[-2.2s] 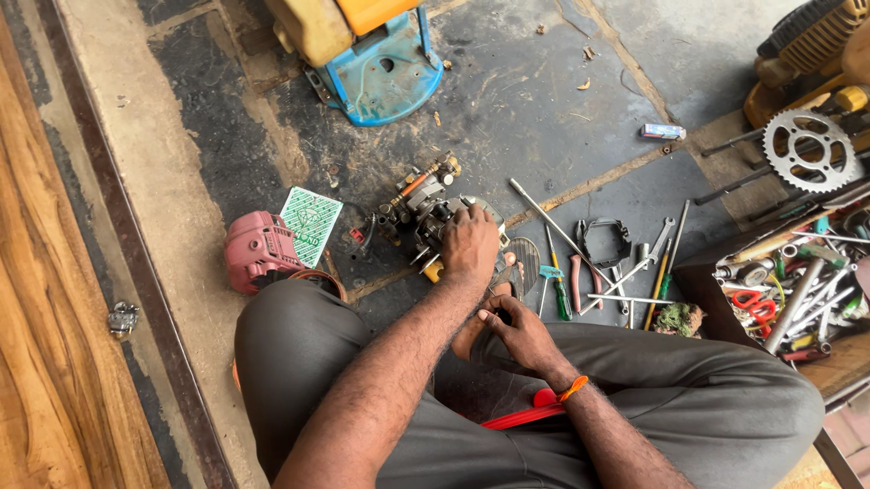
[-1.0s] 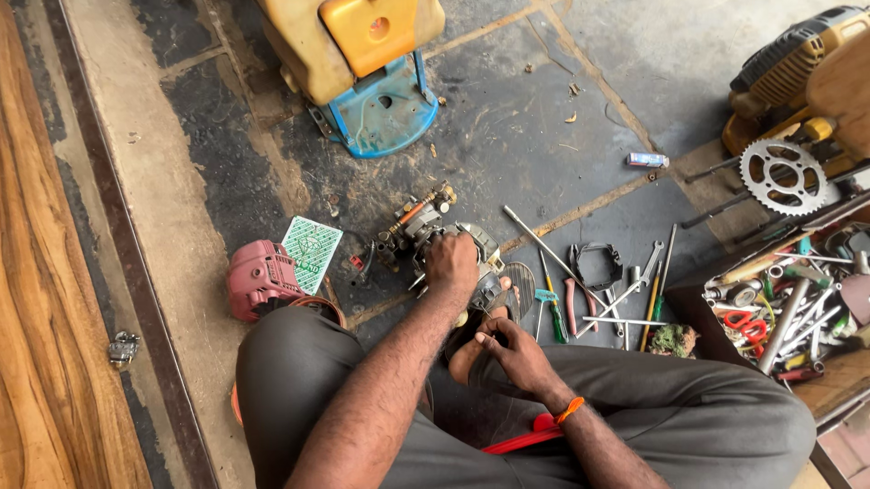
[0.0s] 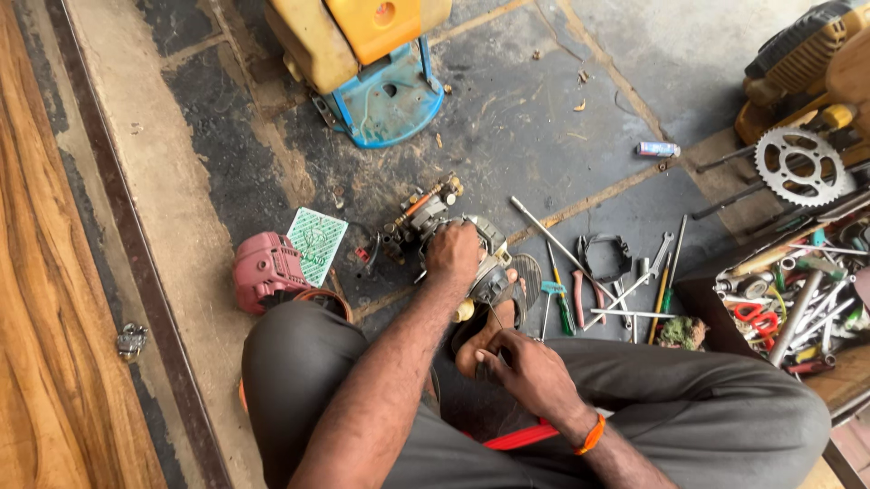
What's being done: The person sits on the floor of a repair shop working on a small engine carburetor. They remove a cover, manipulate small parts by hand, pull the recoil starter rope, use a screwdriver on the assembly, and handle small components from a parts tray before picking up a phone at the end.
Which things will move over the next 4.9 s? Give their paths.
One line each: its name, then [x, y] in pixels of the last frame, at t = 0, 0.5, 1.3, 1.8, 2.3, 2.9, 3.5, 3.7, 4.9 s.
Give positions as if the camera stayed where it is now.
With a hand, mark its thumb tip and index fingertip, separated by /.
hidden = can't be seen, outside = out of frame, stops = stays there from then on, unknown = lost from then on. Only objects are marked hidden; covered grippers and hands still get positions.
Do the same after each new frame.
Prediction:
black starter rope handle: [502, 357] [499, 372] [509, 387] [520, 343] [517, 344] [515, 343] [509, 356] [501, 380] [501, 396]
left hand: [463, 248]/[461, 242] [475, 267]/[443, 217] [483, 251]/[444, 215] [470, 248]/[435, 212] [467, 259]/[433, 214] [465, 260]/[442, 220] [469, 261]/[444, 222] [472, 259]/[445, 223] [476, 243]/[450, 220]
right hand: [480, 357]/[494, 354] [475, 380]/[494, 370] [480, 390]/[505, 382] [496, 341]/[500, 342] [493, 340]/[495, 337] [493, 342]/[495, 335] [486, 357]/[495, 351] [472, 382]/[499, 383] [471, 400]/[492, 392]

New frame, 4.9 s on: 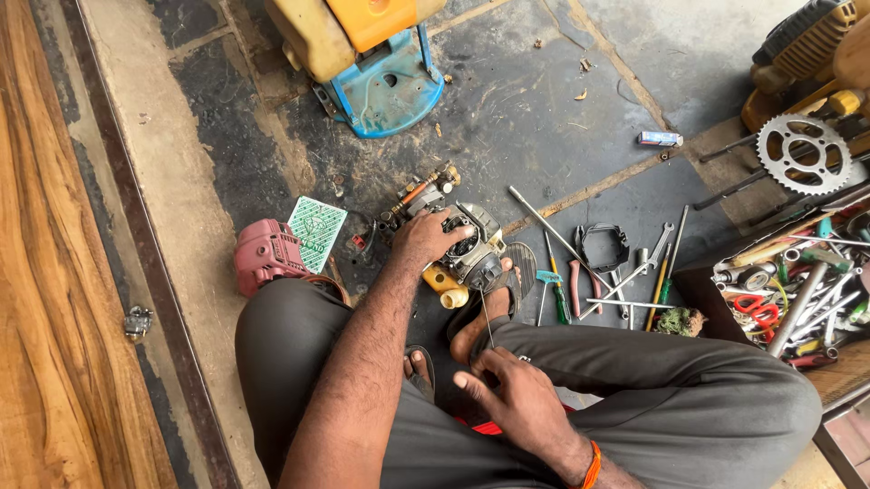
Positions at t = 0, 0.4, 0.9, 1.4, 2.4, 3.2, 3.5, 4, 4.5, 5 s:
black starter rope handle: [488, 379] [488, 388] [500, 402] [502, 453] [580, 404] [531, 379] [519, 351] [517, 356] [488, 407] [507, 397]
right hand: [458, 382]/[480, 376] [454, 387]/[480, 383] [466, 402]/[482, 396] [463, 465]/[488, 446] [546, 415]/[552, 401] [503, 388]/[514, 385] [488, 339]/[495, 351] [484, 354]/[498, 349] [456, 422]/[478, 404] [483, 408]/[497, 386]

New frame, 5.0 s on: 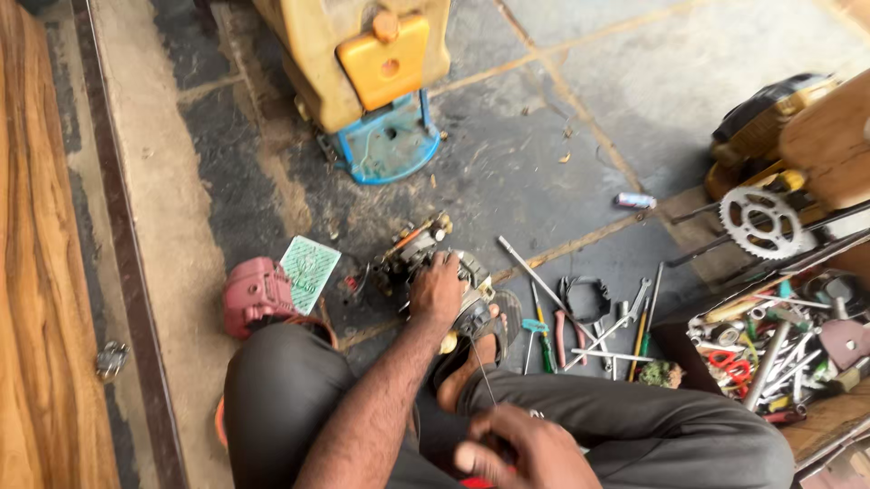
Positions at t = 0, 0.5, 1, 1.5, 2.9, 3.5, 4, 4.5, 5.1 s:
black starter rope handle: [498, 447] [506, 458] [476, 331] stops
left hand: [463, 285]/[451, 257] [463, 289]/[449, 258] [451, 272]/[450, 269] [449, 251]/[443, 261] [434, 271]/[431, 276] [436, 274]/[435, 272] [436, 271]/[433, 272] [438, 270]/[435, 271] [435, 276]/[429, 276]
right hand: [474, 458]/[488, 436] [476, 457]/[494, 448] [510, 395]/[508, 390] [516, 351]/[508, 346] [497, 376]/[508, 367] stops

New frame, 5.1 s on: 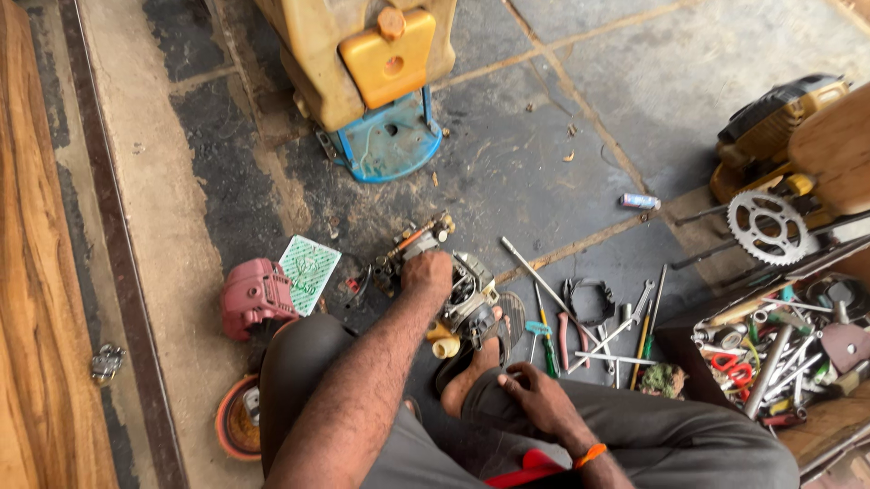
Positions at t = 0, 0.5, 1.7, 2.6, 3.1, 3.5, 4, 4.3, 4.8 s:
left hand: [437, 277]/[431, 277] [417, 229]/[412, 221] [374, 219]/[350, 202] [468, 266]/[444, 236] [473, 287]/[452, 261] [459, 288]/[447, 254] [450, 277]/[448, 260] [438, 293]/[443, 279] [423, 290]/[416, 268]
right hand: [502, 378]/[511, 371] [505, 383]/[519, 370] [499, 426]/[531, 393] [512, 285]/[507, 306] [495, 309]/[496, 319] [495, 311]/[497, 321] [497, 314]/[498, 323] [518, 287]/[521, 282] [634, 300]/[642, 293]

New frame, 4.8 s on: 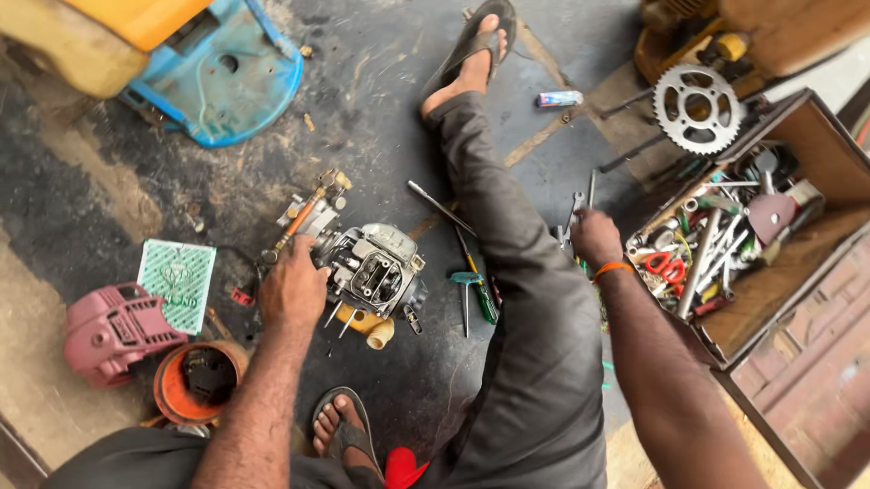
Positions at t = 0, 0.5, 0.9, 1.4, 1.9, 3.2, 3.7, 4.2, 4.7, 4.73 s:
teal T-handle driver: [465, 278] [465, 278] [465, 278] [465, 278] [465, 278] [465, 278] [465, 278] [465, 278] [470, 307] [470, 307]
short steel socket wrench: hidden hidden hidden [399, 222] [390, 229] [360, 243] [353, 239] hidden hidden hidden
left hand: [326, 272]/[310, 247] [316, 282]/[289, 216] [322, 267]/[288, 229] [345, 260]/[352, 249] [353, 268]/[372, 239] [348, 276]/[334, 262] [352, 271]/[348, 260] [349, 248]/[351, 245] [346, 252]/[355, 234] [348, 252]/[355, 237]
right hand: [565, 215]/[573, 205] [560, 234]/[572, 229] [562, 190]/[572, 201] [412, 202]/[413, 190] [406, 212]/[392, 200] [362, 252]/[383, 236] [359, 252]/[370, 238] [444, 244]/[455, 232] [465, 271]/[464, 261] [464, 271]/[464, 262]

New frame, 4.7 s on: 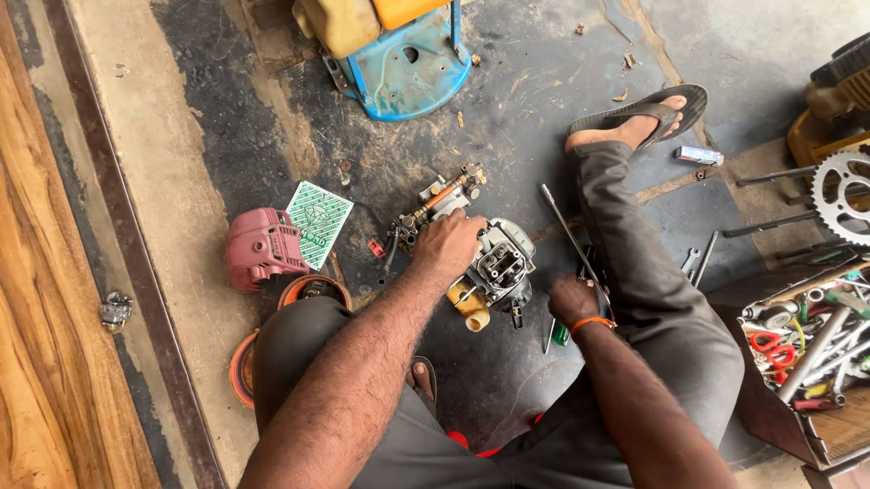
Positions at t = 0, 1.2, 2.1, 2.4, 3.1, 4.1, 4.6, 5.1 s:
teal T-handle driver: [552, 326] [448, 297] [459, 282] [462, 278] [438, 252] [436, 270] hidden hidden
left hand: [468, 238]/[477, 227] [468, 223]/[465, 225] [484, 238]/[477, 230] [482, 234]/[473, 233] [428, 203]/[417, 204] [430, 224]/[393, 201] [424, 228]/[371, 200] [456, 186]/[415, 164]
right hand: [555, 291]/[556, 283] [455, 279]/[446, 280] [450, 260]/[437, 251] [450, 269]/[437, 264] [430, 262]/[453, 251] [427, 278]/[451, 268] [497, 320]/[507, 297] [565, 363]/[586, 348]

